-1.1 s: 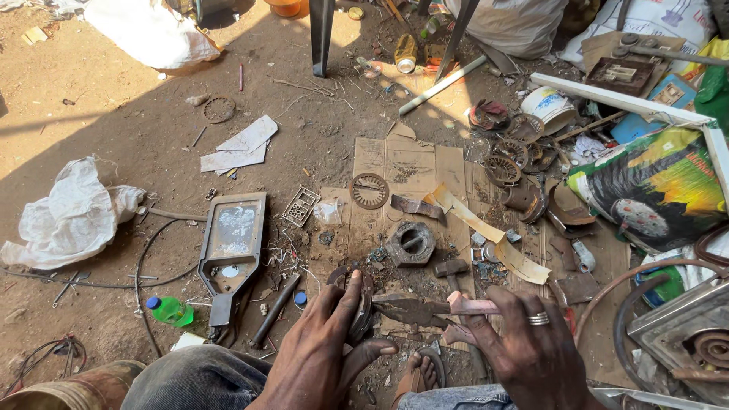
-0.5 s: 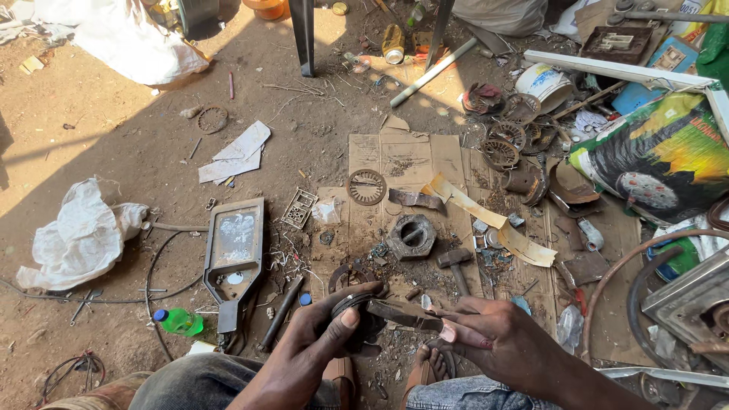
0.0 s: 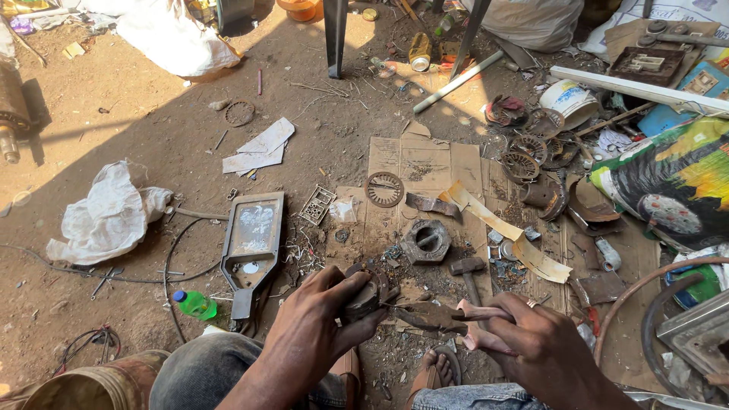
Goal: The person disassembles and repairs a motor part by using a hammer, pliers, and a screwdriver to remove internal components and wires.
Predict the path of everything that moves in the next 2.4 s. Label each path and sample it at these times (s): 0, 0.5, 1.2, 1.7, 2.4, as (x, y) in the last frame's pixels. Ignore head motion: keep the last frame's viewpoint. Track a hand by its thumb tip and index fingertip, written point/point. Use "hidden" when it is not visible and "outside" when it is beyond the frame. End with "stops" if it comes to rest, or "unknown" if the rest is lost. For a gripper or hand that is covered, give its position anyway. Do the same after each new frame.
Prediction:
dark round metal motor part: (362, 298) (358, 305) (383, 336) (372, 308) (361, 314)
left hand: (380, 323)/(365, 278) (385, 339)/(369, 276) (384, 314)/(399, 309) (394, 340)/(359, 313) (380, 325)/(356, 316)
right hand: (476, 349)/(481, 328) (482, 350)/(479, 336) (471, 346)/(470, 327) (472, 341)/(464, 305) (455, 352)/(456, 303)

